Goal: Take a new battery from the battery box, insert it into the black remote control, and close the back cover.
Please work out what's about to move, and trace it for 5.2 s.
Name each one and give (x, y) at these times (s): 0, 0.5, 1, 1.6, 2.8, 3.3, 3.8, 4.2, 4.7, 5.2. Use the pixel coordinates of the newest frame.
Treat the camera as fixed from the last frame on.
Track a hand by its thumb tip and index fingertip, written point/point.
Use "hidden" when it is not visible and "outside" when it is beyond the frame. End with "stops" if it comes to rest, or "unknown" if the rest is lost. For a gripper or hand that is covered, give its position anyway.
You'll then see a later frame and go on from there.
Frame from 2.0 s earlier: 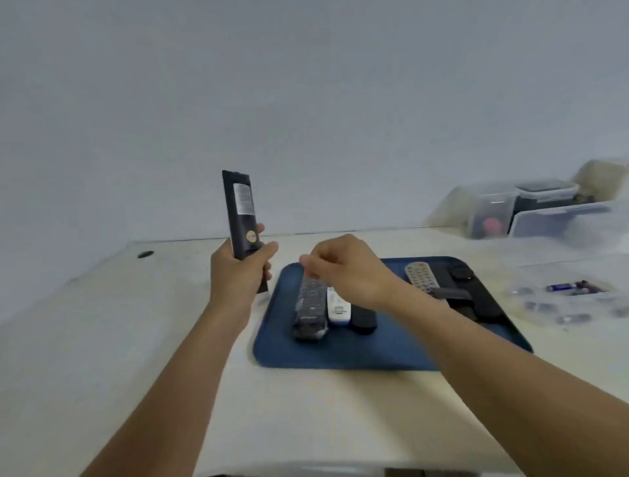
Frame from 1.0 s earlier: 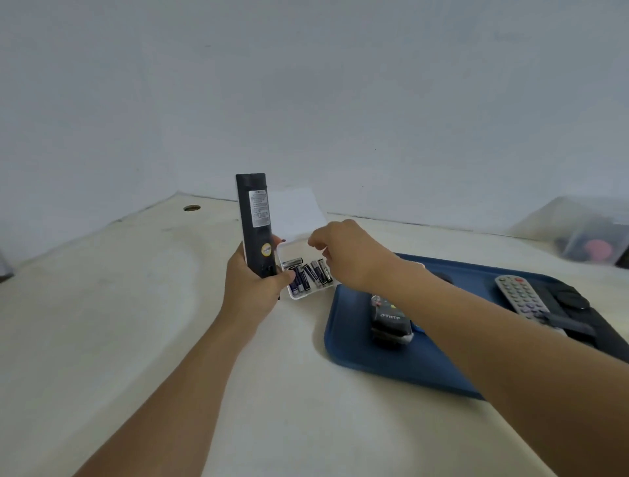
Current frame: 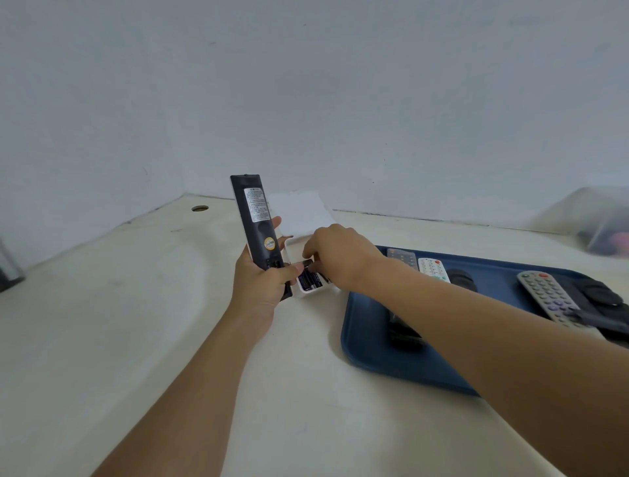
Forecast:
white remote with black labelled back: (260, 234) (264, 232) (265, 234) (265, 241) (496, 236) (517, 247) (507, 245) (489, 235) (481, 219) (485, 226)
small translucent battery box: (305, 260) (318, 258) (317, 257) (315, 266) (326, 264) stops
black and silver battery: hidden (319, 245) (326, 261) (329, 239) (519, 267) (526, 268) (515, 281) (490, 257) (497, 254) (500, 263)
black and silver battery: hidden hidden hidden (347, 254) (546, 298) (555, 283) (551, 276) (548, 271) (520, 256) (522, 263)
left hand: (301, 270)/(280, 219) (304, 268)/(281, 217) (304, 267)/(281, 219) (299, 257)/(280, 231) (500, 228)/(505, 242) (528, 237)/(534, 250) (495, 227)/(525, 246) (498, 225)/(499, 234) (501, 229)/(504, 209) (508, 245)/(509, 226)
right hand: (319, 261)/(314, 259) (327, 242)/(330, 244) (334, 259)/(335, 259) (345, 241)/(343, 242) (536, 274)/(534, 282) (537, 256)/(533, 257) (513, 264)/(510, 263) (538, 243)/(534, 235) (527, 259)/(529, 254) (520, 278)/(512, 254)

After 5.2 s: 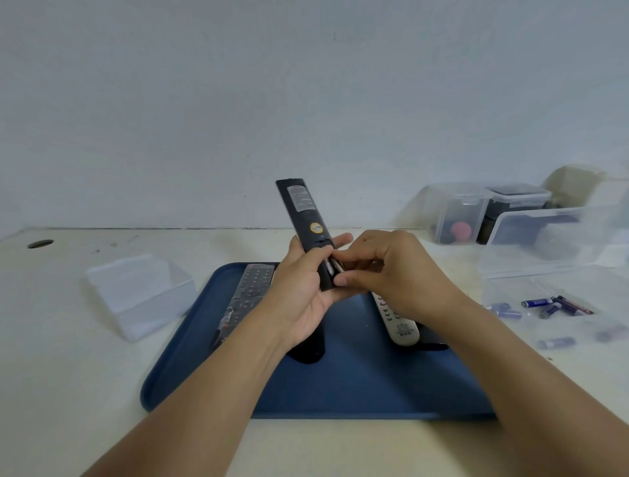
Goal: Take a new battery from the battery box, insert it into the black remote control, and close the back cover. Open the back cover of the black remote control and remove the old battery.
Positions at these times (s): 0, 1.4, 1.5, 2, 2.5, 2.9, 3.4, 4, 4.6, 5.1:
white remote with black labelled back: (311, 231) (344, 240) (342, 239) (324, 237) (328, 241) (337, 227) (371, 280) (366, 324) stops
small dark battery cover: hidden (373, 271) (363, 264) (341, 271) (336, 274) (342, 269) hidden hidden hidden hidden
slim black remote: (309, 344) (309, 344) (309, 344) (309, 344) (309, 344) (309, 344) (309, 344) (309, 344) (313, 295) (343, 272)
black and silver battery: (328, 267) (345, 271) (345, 270) hidden hidden hidden hidden hidden hidden hidden
black and silver battery: (337, 265) (352, 271) (352, 270) hidden hidden hidden hidden hidden hidden hidden
left hand: (331, 248)/(334, 229) (330, 232)/(361, 244) (328, 231)/(362, 238) (330, 239)/(341, 233) (317, 237)/(348, 242) (336, 239)/(349, 230) (352, 266)/(353, 258) (306, 258)/(313, 260) (292, 277)/(289, 280) (306, 223)/(335, 247)
right hand: (338, 280)/(328, 257) (374, 282)/(379, 270) (362, 276)/(370, 264) (340, 267)/(339, 256) (335, 295)/(330, 257) (347, 253)/(347, 243) (362, 264)/(359, 280) (319, 300)/(327, 288) (314, 297)/(323, 307) (380, 230)/(362, 235)

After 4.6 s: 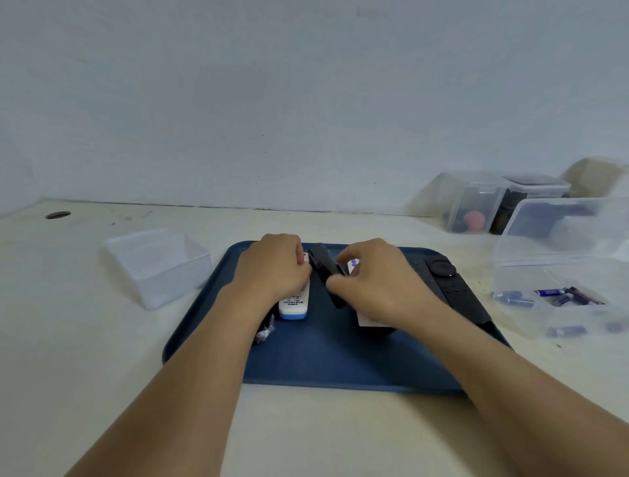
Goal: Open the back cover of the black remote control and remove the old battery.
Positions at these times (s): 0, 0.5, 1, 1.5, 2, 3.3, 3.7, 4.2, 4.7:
slim black remote: (327, 273) (365, 249) (383, 255) (369, 253) (365, 250) (375, 246) (378, 248) (379, 258) (351, 198)
long black battery cover: hidden (389, 235) (388, 234) (396, 227) (398, 270) (401, 285) stops
purple-blue battery: hidden hidden hidden (367, 219) (363, 218) (373, 228) (378, 227) (424, 255) (411, 252)
purple-blue battery: hidden hidden hidden hidden (370, 221) hidden hidden (386, 226) (370, 226)
left hand: (305, 256)/(303, 259) (324, 202)/(351, 228) (379, 247)/(385, 243) (360, 221)/(367, 244) (355, 226)/(364, 243) (374, 237)/(372, 254) (374, 236)/(373, 255) (371, 231)/(384, 249) (336, 192)/(358, 200)
right hand: (329, 275)/(337, 286) (398, 213)/(379, 216) (393, 206)/(384, 212) (406, 206)/(409, 211) (407, 253)/(416, 264) (386, 214)/(386, 210) (385, 211)/(392, 203) (407, 221)/(397, 217) (373, 214)/(378, 240)

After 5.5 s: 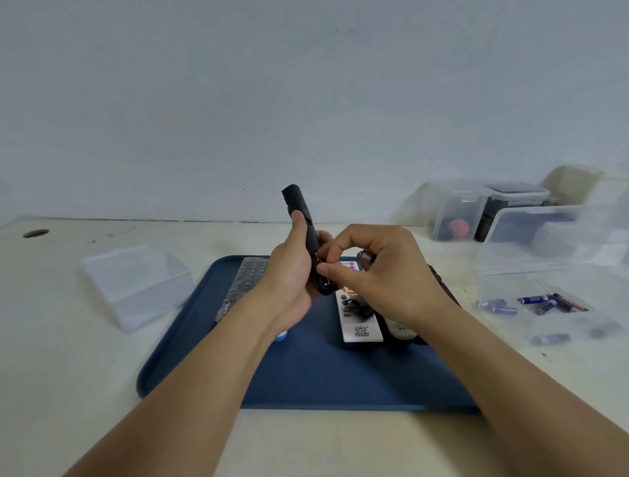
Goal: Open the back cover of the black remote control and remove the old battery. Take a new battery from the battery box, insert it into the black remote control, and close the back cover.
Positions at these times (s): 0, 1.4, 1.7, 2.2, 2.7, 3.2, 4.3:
slim black remote: (309, 239) (340, 249) (356, 255) (353, 256) (69, 208) (70, 251) (74, 247)
small translucent battery box: (139, 286) (139, 286) (139, 286) (139, 286) (139, 286) (124, 283) (113, 283)
purple-blue battery: (365, 259) (438, 232) (539, 278) hidden hidden hidden hidden
purple-blue battery: (320, 266) (425, 221) hidden hidden hidden hidden hidden
left hand: (299, 211)/(329, 244) (335, 223)/(363, 245) (353, 226)/(386, 252) (352, 229)/(383, 255) (121, 210)/(104, 219) (118, 281)/(105, 259) (103, 275)/(106, 246)
right hand: (323, 269)/(335, 271) (426, 218)/(413, 207) (561, 273)/(544, 256) (550, 241)/(547, 241) (214, 274)/(201, 270) (200, 281)/(168, 291) (162, 287)/(159, 277)

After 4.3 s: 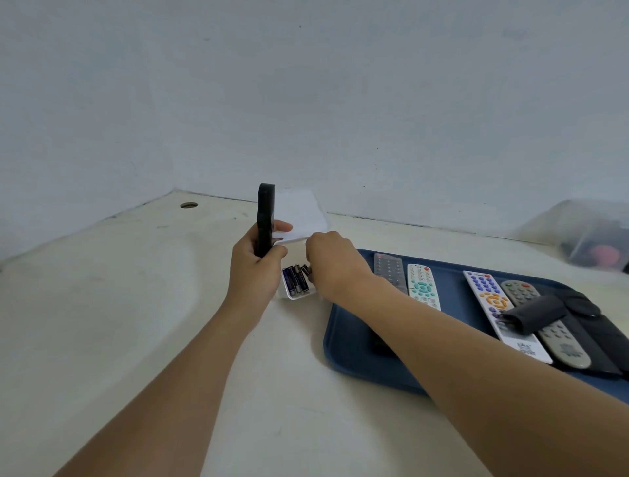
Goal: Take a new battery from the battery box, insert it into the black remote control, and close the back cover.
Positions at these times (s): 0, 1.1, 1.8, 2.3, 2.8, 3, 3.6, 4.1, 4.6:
slim black remote: (265, 226) (261, 228) (229, 221) (462, 255) (460, 251) (462, 249) (453, 251) (449, 243) (482, 250)
blue and white battery: hidden (306, 259) (383, 240) (515, 251) (495, 258) (498, 257) (519, 257) (485, 261) (485, 275)
blue and white battery: hidden (313, 263) (389, 245) (520, 258) (512, 274) (517, 273) (532, 269) (526, 263) (519, 256)
left hand: (280, 252)/(290, 229) (277, 245)/(283, 227) (227, 216)/(263, 226) (461, 240)/(485, 247) (496, 272)/(480, 247) (498, 270)/(483, 246) (451, 239)/(468, 238) (464, 253)/(468, 242) (484, 256)/(503, 266)
right hand: (315, 269)/(312, 260) (308, 262)/(306, 249) (392, 233)/(382, 226) (521, 247)/(511, 240) (508, 254)/(496, 246) (524, 247)/(500, 253) (517, 244)/(515, 254) (497, 258)/(495, 264) (485, 252)/(495, 256)

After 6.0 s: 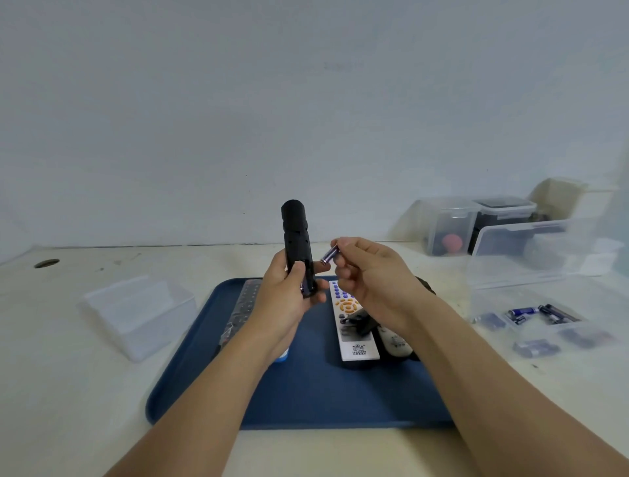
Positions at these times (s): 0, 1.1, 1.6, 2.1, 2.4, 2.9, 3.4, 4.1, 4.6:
slim black remote: (299, 248) (282, 245) (280, 248) (307, 255) (322, 262) (312, 256) (305, 246) (317, 241) (324, 239)
long black battery cover: (363, 323) (363, 323) (363, 323) (363, 323) (363, 323) (371, 315) (356, 292) (323, 267) (323, 270)
blue and white battery: (304, 285) (289, 274) (288, 275) (309, 287) (323, 293) (315, 285) (310, 282) hidden hidden
blue and white battery: (330, 255) (298, 276) (297, 277) (315, 285) (330, 292) (322, 285) (316, 281) hidden hidden
left hand: (300, 261)/(311, 249) (282, 255)/(302, 245) (280, 255)/(300, 248) (302, 266)/(323, 261) (320, 271)/(336, 269) (316, 268)/(327, 256) (312, 258)/(322, 248) (317, 256)/(326, 231) (318, 250)/(326, 227)
right hand: (339, 243)/(329, 248) (300, 288)/(298, 293) (306, 287)/(296, 286) (313, 287)/(328, 286) (361, 267)/(378, 271) (374, 331)/(353, 311) (351, 285)/(346, 281) (335, 245)/(317, 257) (321, 244)/(311, 240)

